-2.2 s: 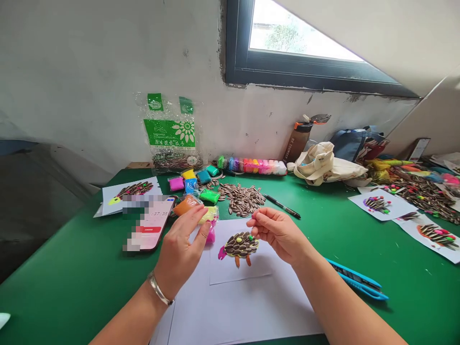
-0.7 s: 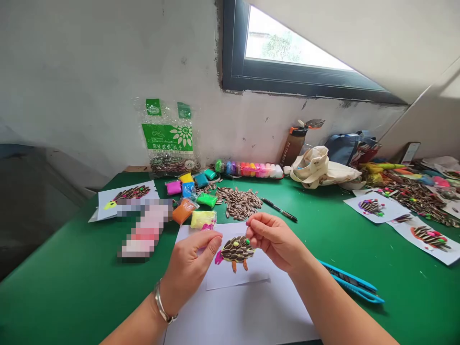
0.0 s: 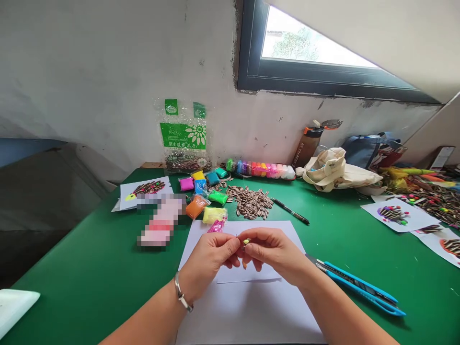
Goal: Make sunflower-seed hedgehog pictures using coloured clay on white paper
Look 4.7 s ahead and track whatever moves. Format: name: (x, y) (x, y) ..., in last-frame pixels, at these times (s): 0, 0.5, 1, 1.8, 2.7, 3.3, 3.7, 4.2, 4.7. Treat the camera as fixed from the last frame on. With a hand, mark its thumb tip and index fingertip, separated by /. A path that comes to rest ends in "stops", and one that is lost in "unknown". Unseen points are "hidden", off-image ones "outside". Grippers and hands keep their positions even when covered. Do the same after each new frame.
left hand: (246, 239)/(248, 257) (239, 233)/(244, 249) (240, 236)/(243, 249) (240, 236)/(239, 246) (244, 238)/(244, 250) (246, 242)/(245, 254) (242, 235)/(250, 255) (230, 222)/(238, 235) (232, 223)/(238, 235)
right hand: (246, 247)/(236, 246) (246, 248)/(236, 241) (247, 248)/(241, 242) (249, 236)/(244, 236) (244, 245)/(230, 243) (240, 245)/(234, 243) (245, 243)/(246, 257) (263, 224)/(258, 225) (262, 228)/(255, 232)

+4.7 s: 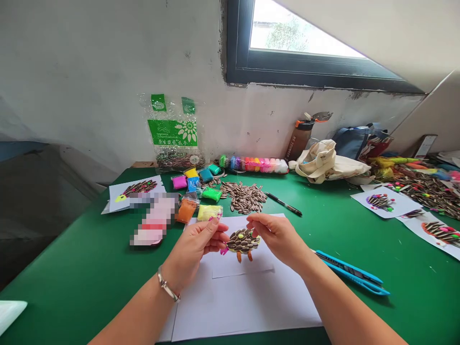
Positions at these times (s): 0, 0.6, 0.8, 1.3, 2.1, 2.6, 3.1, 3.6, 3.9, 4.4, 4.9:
left hand: (223, 219)/(230, 230) (223, 219)/(228, 230) (222, 219)/(229, 231) (223, 222)/(229, 231) (224, 223)/(230, 232) (225, 224)/(230, 233) (230, 233)/(233, 243) (241, 252)/(250, 243) (244, 253)/(252, 241) (239, 248)/(248, 241) (220, 231)/(226, 228)
right hand: (254, 222)/(247, 227) (253, 227)/(252, 236) (254, 230)/(252, 238) (254, 239)/(252, 255) (260, 242)/(252, 255) (258, 244)/(253, 257) (257, 244)/(254, 256) (257, 242)/(253, 254) (260, 243)/(255, 253) (261, 244)/(252, 254) (268, 225)/(264, 231)

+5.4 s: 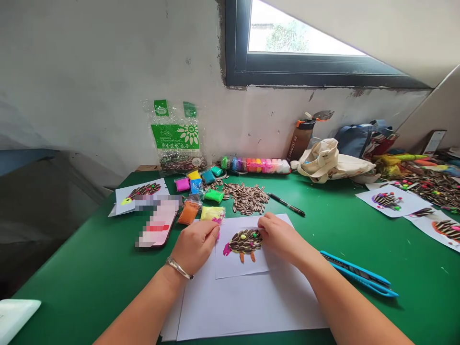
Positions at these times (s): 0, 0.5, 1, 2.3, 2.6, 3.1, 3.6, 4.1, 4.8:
hedgehog picture with pink head and orange legs: (244, 246) (252, 240) (242, 239) (146, 192) stops
bag of magenta clay: (217, 223) (217, 223) (217, 223) (217, 223) (211, 234) (219, 205) (213, 211) stops
bag of pale yellow clay: (212, 214) (212, 214) (212, 214) (212, 214) (212, 214) (221, 200) (216, 201) stops
blank white paper sheet: (248, 295) (248, 295) (248, 295) (248, 295) (248, 295) (248, 295) (248, 295) (248, 274) (249, 281)
left hand: (218, 229)/(222, 231) (217, 224)/(221, 226) (219, 223)/(212, 240) unknown
right hand: (264, 229)/(262, 234) (266, 220)/(265, 221) (260, 216)/(259, 218) (249, 223)/(247, 229) (247, 231)/(246, 237) (255, 229)/(252, 236) (257, 233)/(256, 241) outside/(243, 310) (264, 325)/(255, 332)

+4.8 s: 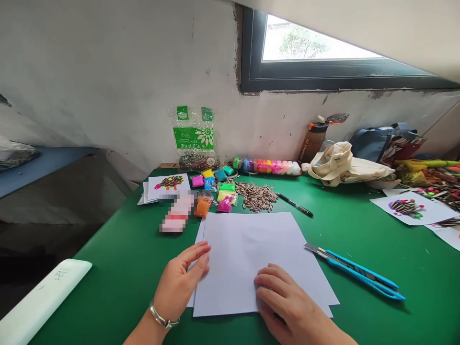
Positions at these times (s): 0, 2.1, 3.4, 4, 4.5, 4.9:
blank white paper sheet: (255, 260) (234, 290) (251, 255) (252, 258) (259, 258) (260, 260)
right hand: (266, 299)/(259, 303) (288, 310)/(271, 320) (292, 278)/(304, 296) (294, 277)/(304, 297) (302, 279)/(291, 283) (301, 284)/(295, 291)

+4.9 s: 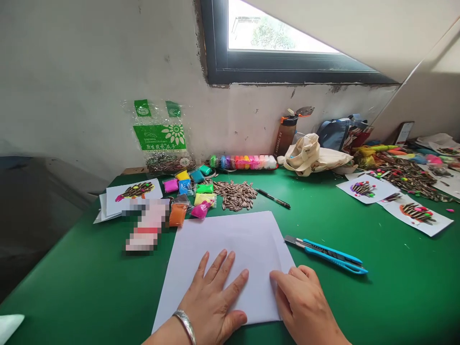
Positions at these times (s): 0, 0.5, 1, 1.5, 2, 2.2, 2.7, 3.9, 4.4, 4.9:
blank white paper sheet: (242, 265) (240, 270) (241, 271) (245, 268) (243, 269) (243, 269) (238, 283) (230, 247) (246, 262) (225, 223)
left hand: (241, 313)/(246, 273) (242, 321)/(246, 276) (244, 321)/(248, 277) (243, 317)/(250, 278) (239, 314)/(246, 276) (227, 292)/(235, 266) (216, 265)/(219, 237) (194, 226)/(192, 218) (204, 240)/(203, 238) (187, 225)/(185, 227)
right hand: (282, 283)/(276, 292) (281, 290)/(275, 296) (282, 289)/(279, 299) (292, 293)/(280, 286) (255, 317)/(249, 271) (261, 267)/(256, 237) (257, 252)/(256, 252) (246, 230)/(235, 223) (253, 233)/(250, 233) (269, 201)/(257, 198)

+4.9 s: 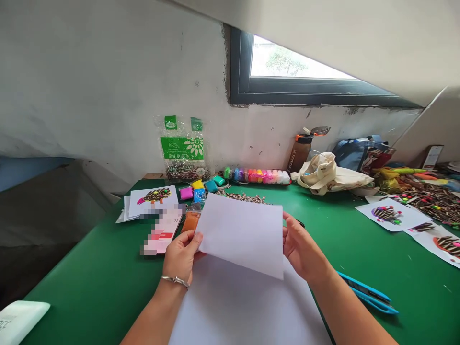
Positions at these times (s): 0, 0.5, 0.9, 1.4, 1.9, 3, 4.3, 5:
blank white paper sheet: (242, 235) (236, 219) (242, 216) (241, 216) (243, 226) (248, 243) (238, 255) (242, 250)
left hand: (206, 232)/(203, 234) (203, 229)/(200, 228) (221, 241)/(219, 245) (221, 237)/(216, 238) (221, 240)/(211, 225) (222, 241)/(220, 249) (218, 241)/(215, 250) (222, 239)/(220, 250)
right hand: (288, 217)/(274, 212) (269, 239)/(255, 236) (277, 223)/(267, 222) (277, 223)/(274, 224) (279, 229)/(267, 225) (278, 224)/(274, 236) (267, 231)/(268, 247) (266, 235)/(257, 242)

